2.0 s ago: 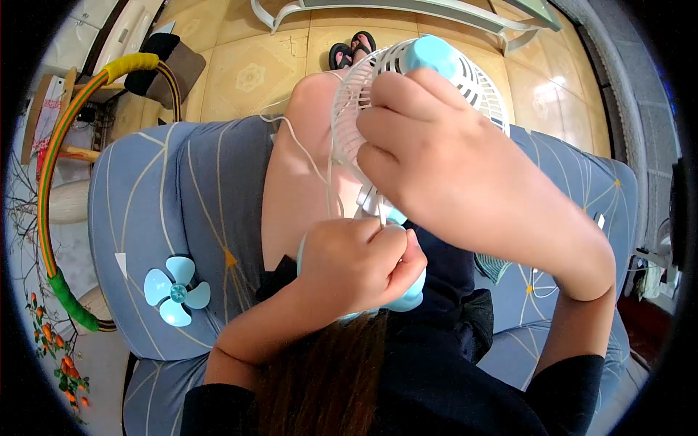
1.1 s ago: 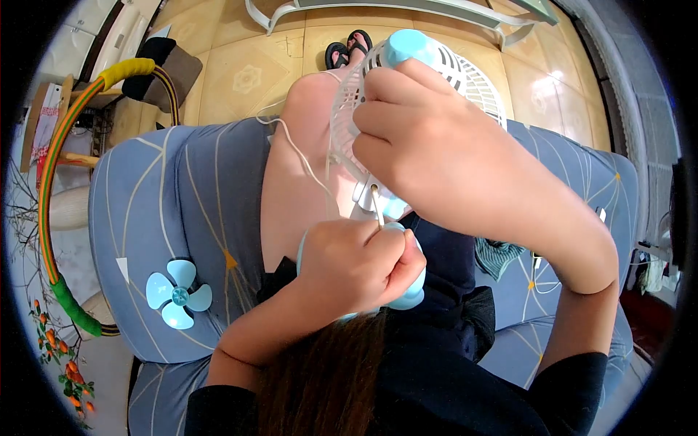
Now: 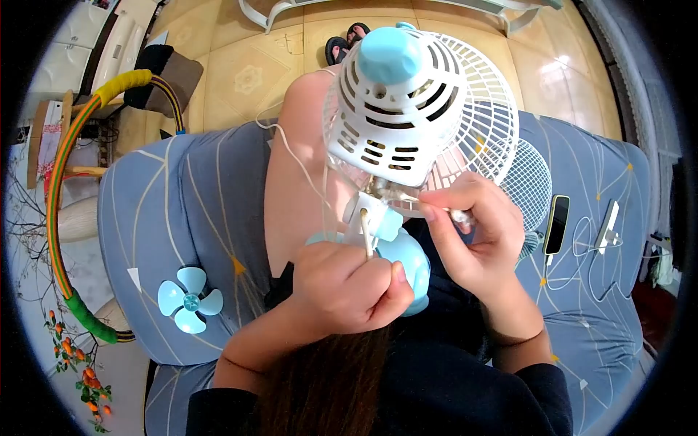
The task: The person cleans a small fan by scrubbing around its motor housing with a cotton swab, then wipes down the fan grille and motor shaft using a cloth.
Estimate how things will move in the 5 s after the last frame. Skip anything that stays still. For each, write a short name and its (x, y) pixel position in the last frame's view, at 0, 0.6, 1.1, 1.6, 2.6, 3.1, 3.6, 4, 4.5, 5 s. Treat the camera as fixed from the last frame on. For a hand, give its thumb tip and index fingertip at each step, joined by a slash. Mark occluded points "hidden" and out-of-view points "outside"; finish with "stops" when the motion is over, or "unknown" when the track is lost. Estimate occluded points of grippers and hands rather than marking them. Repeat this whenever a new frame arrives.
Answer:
cotton swabs: (428, 205) (430, 205) (414, 217) (411, 217) (414, 237) (410, 241) (413, 230) (395, 223) (402, 233) (421, 219)
left hand: (393, 263)/(365, 290) (395, 262)/(369, 285) (409, 270)/(379, 288) (407, 273)/(382, 290) (410, 275)/(381, 290) (406, 273)/(373, 295) (405, 275)/(372, 297) (406, 274)/(374, 294) (402, 272)/(372, 292) (398, 262)/(367, 290)
right hand: (428, 205)/(430, 201) (427, 208)/(431, 205) (423, 221)/(416, 212) (421, 221)/(417, 217) (422, 248)/(420, 237) (416, 246)/(415, 241) (420, 238)/(417, 233) (417, 238)/(415, 235) (408, 239)/(400, 232) (425, 221)/(421, 218)

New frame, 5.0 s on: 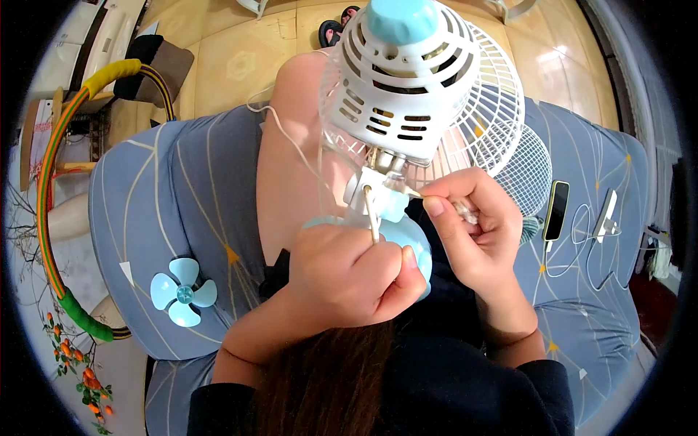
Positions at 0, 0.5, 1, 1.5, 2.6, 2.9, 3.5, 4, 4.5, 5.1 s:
cotton swabs: (425, 198) (426, 195) (426, 190) (424, 189) (427, 191) (426, 185) (426, 185) (424, 190) (427, 184) (432, 186)
right hand: (430, 201)/(425, 197) (431, 199)/(427, 193) (431, 194)/(429, 191) (427, 191)/(425, 189) (432, 193)/(430, 190) (431, 189)/(429, 184) (429, 193)/(431, 190) stops

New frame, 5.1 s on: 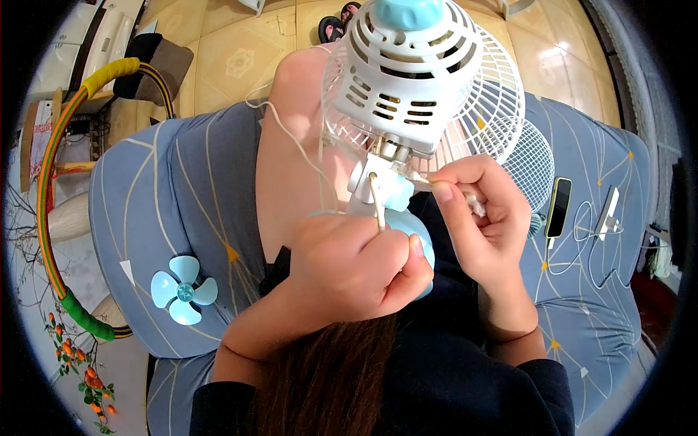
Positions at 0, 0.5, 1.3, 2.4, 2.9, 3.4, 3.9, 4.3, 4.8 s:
left hand: (407, 240)/(376, 266) (405, 233)/(377, 264) (432, 242)/(403, 258) (430, 240)/(401, 257) stops
right hand: (434, 187)/(431, 186) (435, 182)/(434, 185) (439, 180)/(437, 174) (431, 178)/(426, 172) (427, 179)/(426, 174) (430, 179)/(431, 168) (443, 185)/(443, 175) (441, 184)/(440, 176) (439, 183)/(437, 176)

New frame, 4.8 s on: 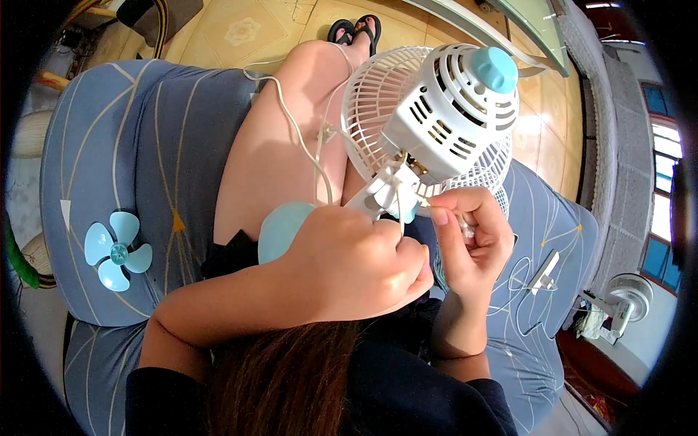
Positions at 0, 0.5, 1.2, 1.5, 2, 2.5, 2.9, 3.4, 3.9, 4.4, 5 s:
cotton swabs: (431, 206) (431, 205) (428, 198) (438, 201) (431, 199) (426, 198) (425, 196) (422, 199) (420, 205) (417, 208) (542, 160)
right hand: (433, 210)/(434, 203) (434, 207)/(434, 201) (433, 200)/(431, 195) (441, 201)/(440, 197) (435, 203)/(434, 200) (431, 201)/(430, 197) (430, 198)/(431, 196) (428, 202)/(428, 199) (427, 204)/(425, 200) (428, 208)/(424, 201) (546, 174)/(537, 166)

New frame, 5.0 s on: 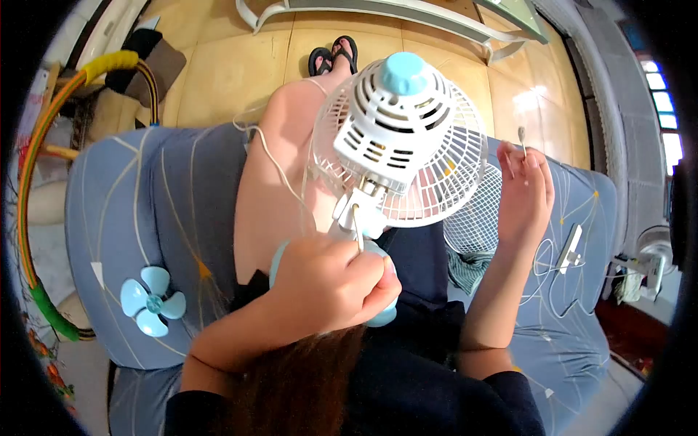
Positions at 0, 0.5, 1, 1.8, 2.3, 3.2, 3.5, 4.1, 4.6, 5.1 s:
small white and blue fan: (387, 169) (398, 167) (428, 197) (361, 430) (361, 400) (316, 280) (305, 275) (274, 256) (289, 254) (396, 371)
cotton swabs: (522, 145) (504, 147) (527, 147) outside outside hidden hidden hidden hidden hidden
green striped cloth: (468, 270) (468, 270) (468, 270) (468, 270) (468, 270) (468, 270) (468, 270) (471, 261) (519, 351) (523, 409)
left hand: (379, 268)/(355, 287) (364, 253)/(341, 281) (357, 266)/(331, 294) (344, 358)/(261, 326) (307, 347)/(268, 313) (261, 350)/(243, 306) (242, 342)/(217, 308) (207, 316)/(210, 286) (168, 308)/(223, 273) (229, 354)/(265, 299)
right hand: (530, 159)/(519, 153) (509, 152)/(499, 145) (544, 160)/(523, 150) outside outside (512, 249)/(510, 247) (511, 244)/(511, 243) (485, 248)/(494, 243) (545, 322)/(543, 312) (617, 343)/(621, 301)

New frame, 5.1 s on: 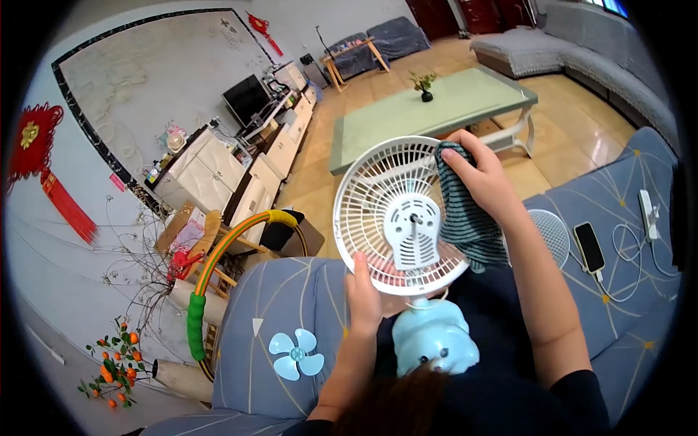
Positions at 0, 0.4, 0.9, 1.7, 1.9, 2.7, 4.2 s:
green striped cloth: (469, 213) (455, 190) (458, 207) (438, 225) (434, 228) (436, 230) (452, 241)
left hand: (354, 253)/(372, 244) (373, 264)/(395, 254) (311, 272)/(278, 217) outside outside outside (377, 194)/(395, 193)
right hand: (444, 153)/(444, 151) (424, 136)/(434, 126) (443, 158)/(449, 147) (447, 161)/(453, 157) (445, 159)/(450, 154) (446, 159)/(448, 155) (452, 177)/(465, 167)

